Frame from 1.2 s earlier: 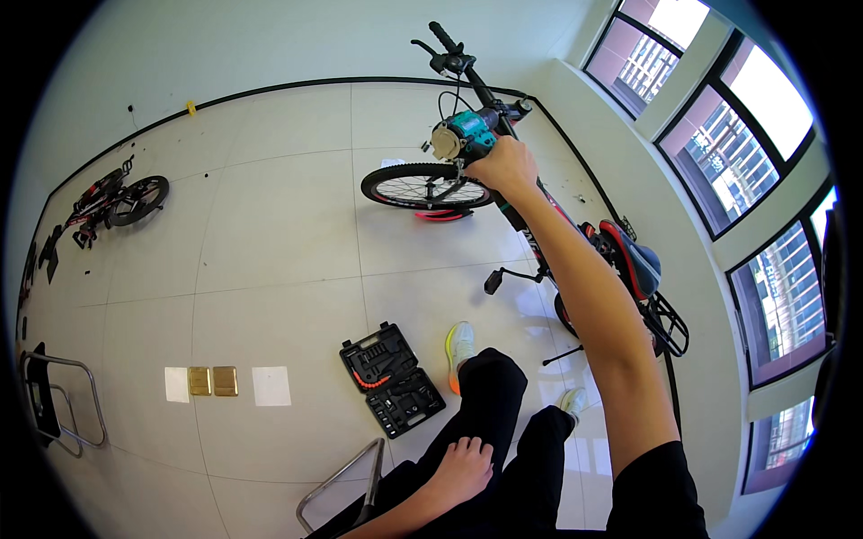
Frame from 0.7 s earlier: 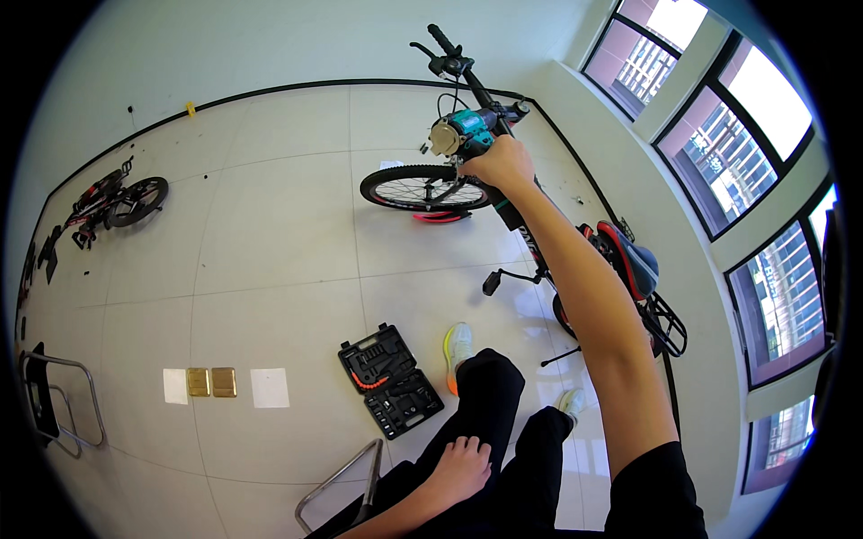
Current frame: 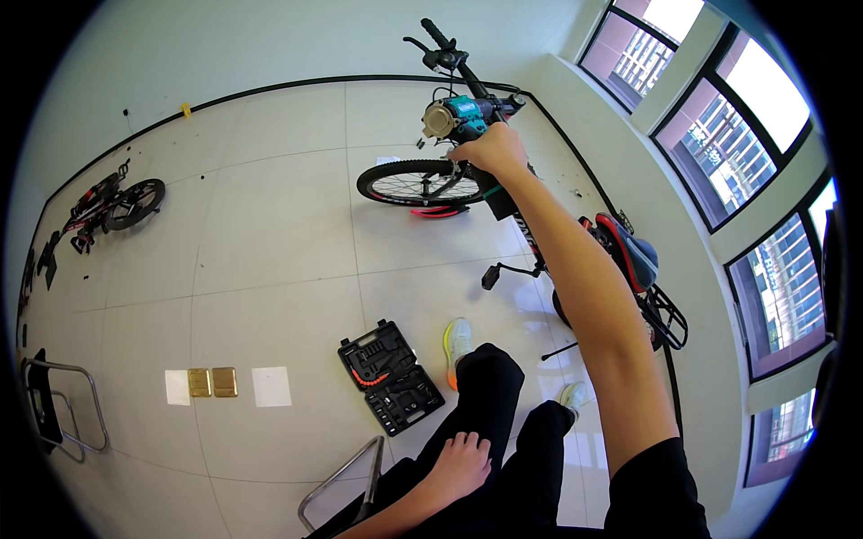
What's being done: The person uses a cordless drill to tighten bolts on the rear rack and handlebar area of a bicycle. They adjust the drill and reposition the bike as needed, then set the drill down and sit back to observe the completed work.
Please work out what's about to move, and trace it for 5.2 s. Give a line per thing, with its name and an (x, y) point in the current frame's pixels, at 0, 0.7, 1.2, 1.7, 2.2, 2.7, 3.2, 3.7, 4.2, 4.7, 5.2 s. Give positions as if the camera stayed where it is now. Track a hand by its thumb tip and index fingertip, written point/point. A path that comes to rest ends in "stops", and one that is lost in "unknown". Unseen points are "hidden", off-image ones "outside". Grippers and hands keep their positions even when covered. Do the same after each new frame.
teal and black cordless drill: (467, 123) (469, 124) (466, 125) (465, 125) (466, 124) (466, 127) (468, 136) (437, 367) (418, 398) (434, 403) (443, 404)
left hand: (488, 463)/(481, 449) (486, 463)/(480, 448) (485, 462)/(478, 448) (485, 461)/(478, 446) (485, 461)/(477, 447) (484, 462)/(477, 447) (487, 461)/(480, 446) (461, 413)/(446, 387) (447, 419)/(443, 390) (454, 422)/(454, 395) (462, 427)/(462, 402)
right hand: (455, 160)/(481, 151) (457, 160)/(485, 154) (455, 160)/(482, 154) (459, 161)/(482, 149) (458, 162)/(483, 150) (457, 163)/(482, 154) (463, 169)/(484, 159) (465, 390)/(467, 356) (500, 257)/(495, 252) (497, 111)/(507, 118) (498, 107)/(505, 112)

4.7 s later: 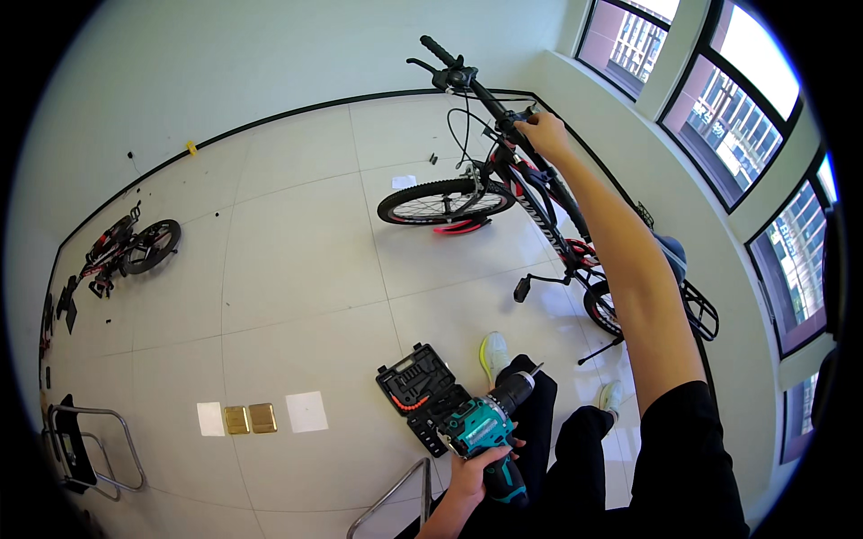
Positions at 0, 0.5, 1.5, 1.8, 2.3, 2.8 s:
teal and black cordless drill: (485, 431) (493, 430) (464, 421) (472, 422) (463, 426) (492, 505)
left hand: (506, 448)/(504, 420) (514, 451)/(512, 425) (487, 431)/(491, 413) (474, 423)/(486, 417) (471, 431)/(479, 423) (496, 516)/(500, 508)
right hand: (515, 125)/(525, 131) (516, 122)/(523, 125) (549, 348)/(559, 321) (611, 466)/(625, 447) outside/(620, 532) outside

